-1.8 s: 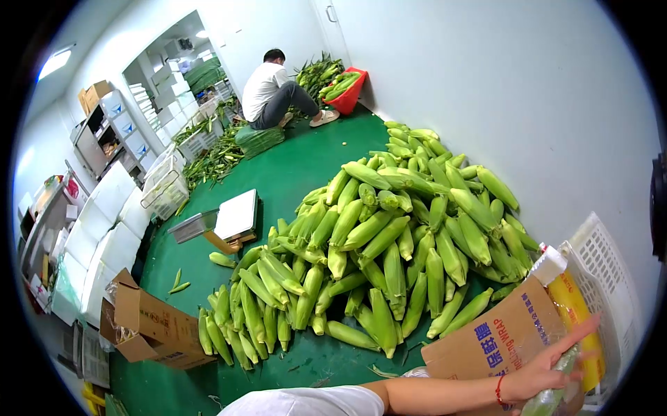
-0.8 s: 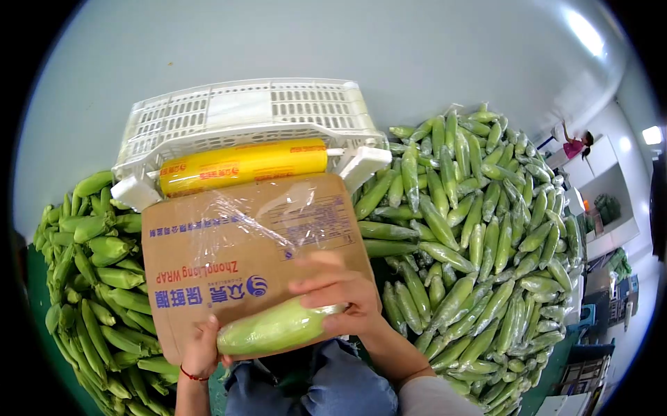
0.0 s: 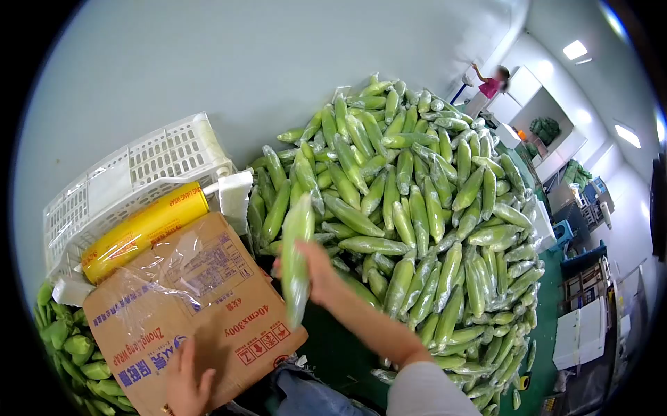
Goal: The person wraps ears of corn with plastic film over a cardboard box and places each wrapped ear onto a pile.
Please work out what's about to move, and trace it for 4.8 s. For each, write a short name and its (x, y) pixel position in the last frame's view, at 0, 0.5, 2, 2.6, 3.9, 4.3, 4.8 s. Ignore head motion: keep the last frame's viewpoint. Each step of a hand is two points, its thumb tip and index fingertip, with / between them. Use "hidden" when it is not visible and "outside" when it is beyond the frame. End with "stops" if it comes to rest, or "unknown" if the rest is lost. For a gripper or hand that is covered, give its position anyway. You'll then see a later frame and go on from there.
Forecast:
green ear of corn: hidden hidden hidden hidden hidden (197, 394) (165, 397)
yellow roll of plastic film: (145, 231) (145, 231) (136, 236) (136, 258) stops
clear plastic film sheet: (167, 270) (163, 280) (176, 334) (179, 339) (183, 375) (168, 388) (142, 360)
left hand: (209, 371)/(189, 339) (146, 360)/(123, 334) outside outside outside (191, 413)/(174, 387) (117, 380)/(117, 375)
right hand: (295, 240)/(285, 244) (215, 315)/(202, 285) (264, 358)/(259, 354) (276, 362)/(274, 356) (280, 389)/(281, 384) (256, 400)/(253, 392) (182, 378)/(183, 366)

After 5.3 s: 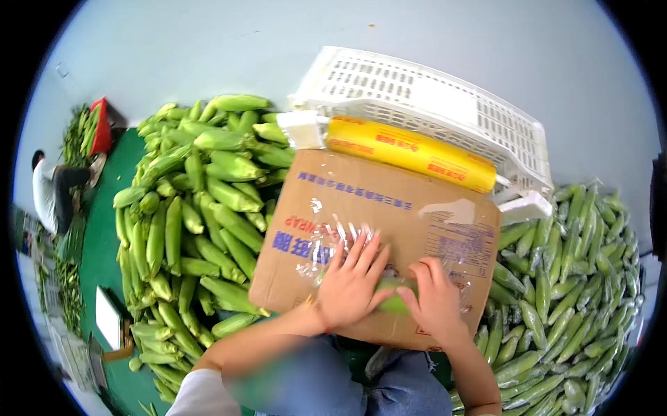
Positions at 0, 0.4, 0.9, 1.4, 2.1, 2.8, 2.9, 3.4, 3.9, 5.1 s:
green ear of corn: (388, 296) (371, 296) (391, 253) (392, 254) (392, 262) (420, 314) (424, 309) (387, 333) (378, 302) (508, 298)
clear plastic film sheet: (386, 218) (372, 239) (402, 207) (408, 207) (426, 202) (397, 197) stops
left hand: (393, 289)/(384, 249) (380, 317)/(376, 279) (394, 218)/(384, 185) (394, 217)/(388, 187) (403, 214)/(405, 189) (376, 249)/(370, 211) (406, 325)/(423, 301) (317, 214)/(336, 206) (305, 269)/(319, 271) (347, 309)/(347, 275)
right hand: (395, 290)/(414, 269) (390, 311)/(393, 277) (388, 269)/(399, 230) (390, 264)/(400, 230) (394, 280)/(403, 257) (419, 340)/(426, 312) (423, 318)/(414, 300) (395, 313)/(348, 353) (435, 294)/(427, 286) (510, 297)/(495, 297)

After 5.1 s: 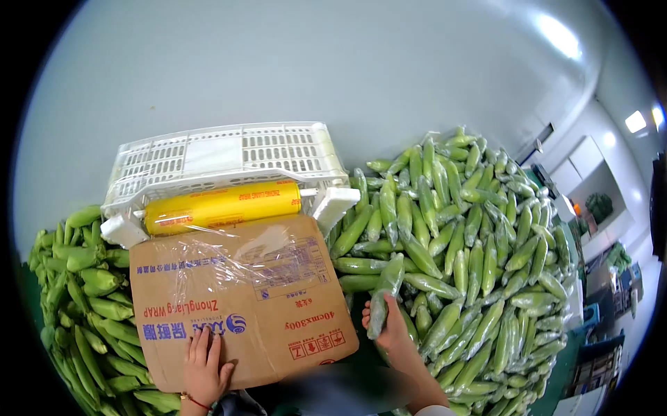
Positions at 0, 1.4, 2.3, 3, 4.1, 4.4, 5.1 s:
green ear of corn: hidden hidden (121, 383) (106, 354) (214, 323) (241, 326) (235, 339)
clear plastic film sheet: (235, 255) (210, 313) (227, 303) (232, 309) (214, 280) (219, 276) (216, 285)
left hand: (234, 366)/(217, 337) (154, 381)/(154, 379) (128, 389)/(128, 387) (135, 400)/(104, 381) (163, 312)/(161, 310) (224, 321)/(220, 315) (239, 352)/(216, 320)
right hand: (385, 292)/(372, 299) (347, 323)/(350, 324) (321, 341)/(325, 336) (324, 345)/(325, 340) (239, 307)/(251, 300) (244, 310)/(263, 307) (251, 349)/(245, 318)

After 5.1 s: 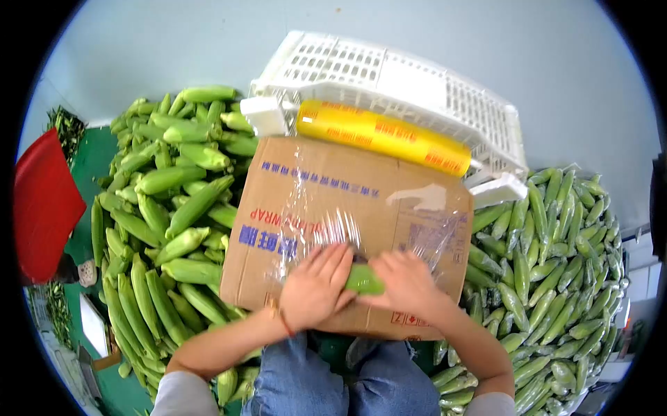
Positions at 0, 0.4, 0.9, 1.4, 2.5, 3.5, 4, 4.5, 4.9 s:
green ear of corn: (356, 278) (341, 240) (398, 308) (372, 283) hidden hidden hidden hidden hidden
green ear of corn: hidden hidden hidden hidden hidden (165, 304) (380, 282) (365, 265) (362, 302)
clear plastic film sheet: (360, 213) (373, 197) (379, 187) (379, 187) (379, 187) (346, 236) (362, 236) (377, 222) (364, 229)
left hand: (352, 293)/(348, 251) (347, 198)/(356, 159) (388, 262)/(395, 219) (303, 225)/(318, 227) (320, 228)/(322, 200) (189, 327)/(159, 314) (334, 299)/(364, 272) (247, 260)/(254, 260) (349, 318)/(351, 279)
right hand: (365, 294)/(378, 261) (353, 257)/(363, 228) (409, 289)/(377, 305) (407, 296)/(405, 272) (483, 245)/(500, 231) (426, 313)/(425, 312) (425, 327)/(426, 323) (374, 261)/(390, 253) (365, 280)/(381, 282)

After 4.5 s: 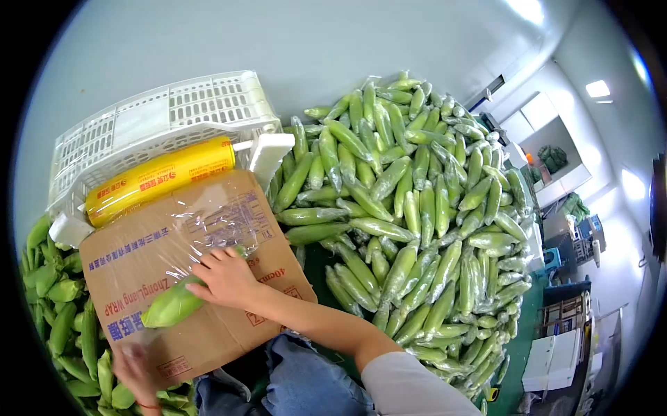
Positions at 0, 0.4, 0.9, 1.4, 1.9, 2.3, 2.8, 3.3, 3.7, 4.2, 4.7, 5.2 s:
green ear of corn: (188, 294) (210, 325) (164, 284) (178, 327) (179, 310) (248, 280) hidden hidden hidden hidden hidden hidden
green ear of corn: (102, 373) (102, 373) (102, 373) (102, 373) (102, 373) (102, 373) (102, 373) (102, 373) (103, 375) (202, 313) (167, 310) (163, 296)
clear plastic film sheet: (188, 250) (176, 264) (176, 235) (170, 229) (170, 229) (170, 229) (170, 229) (179, 290) (188, 285) (186, 281) (164, 257) (173, 242)
left hand: (127, 347)/(132, 343) (211, 345)/(190, 313) (153, 250)/(143, 211) (136, 291)/(101, 253) (117, 301)/(126, 295) (245, 358)/(215, 301) (151, 312)/(129, 283) (160, 386)/(158, 385) (113, 383)/(93, 375) (217, 325)/(199, 290) (121, 302)/(121, 299) (160, 265)/(136, 228)
right hand: (192, 287)/(200, 272) (195, 307)/(215, 299) (180, 297)/(165, 267) (200, 294)/(187, 339) (210, 320)/(197, 278) (299, 227)/(272, 202) (278, 238)/(272, 194) (292, 281)/(293, 281) (272, 307)/(275, 310) (279, 312)/(280, 315) (186, 292)/(194, 277) (182, 307)/(168, 277)

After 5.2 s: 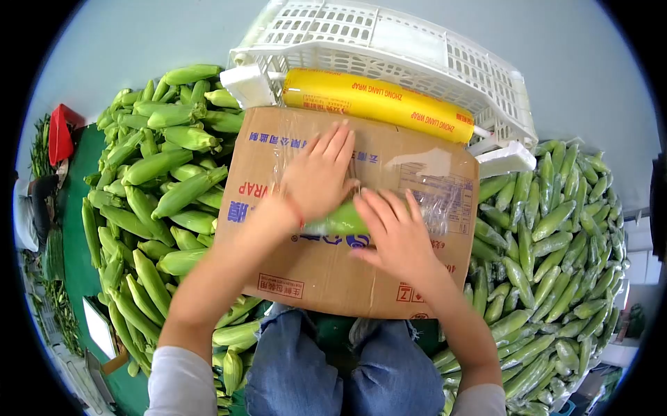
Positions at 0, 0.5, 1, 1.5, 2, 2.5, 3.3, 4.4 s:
green ear of corn: (342, 218) (396, 297) (359, 263) (472, 259) hidden hidden hidden hidden
green ear of corn: (189, 192) (189, 192) (189, 192) (189, 192) (189, 192) (189, 192) (373, 253) (368, 248)
clear plastic film sheet: (365, 172) (371, 161) (371, 161) (371, 161) (371, 161) (344, 216) (358, 210) (365, 188)
left hand: (352, 187)/(350, 137) (373, 206)/(380, 162) (289, 200)/(314, 212) (433, 318)/(445, 258) (304, 202)/(304, 172) (241, 292)/(242, 283) (337, 273)/(363, 250) (352, 230)/(343, 176)
right hand: (355, 242)/(369, 208) (408, 330)/(400, 295) (388, 285)/(392, 253) (472, 278)/(466, 222) (550, 201)/(543, 185) (447, 294)/(448, 294) (428, 302)/(431, 301) (360, 267)/(374, 226)

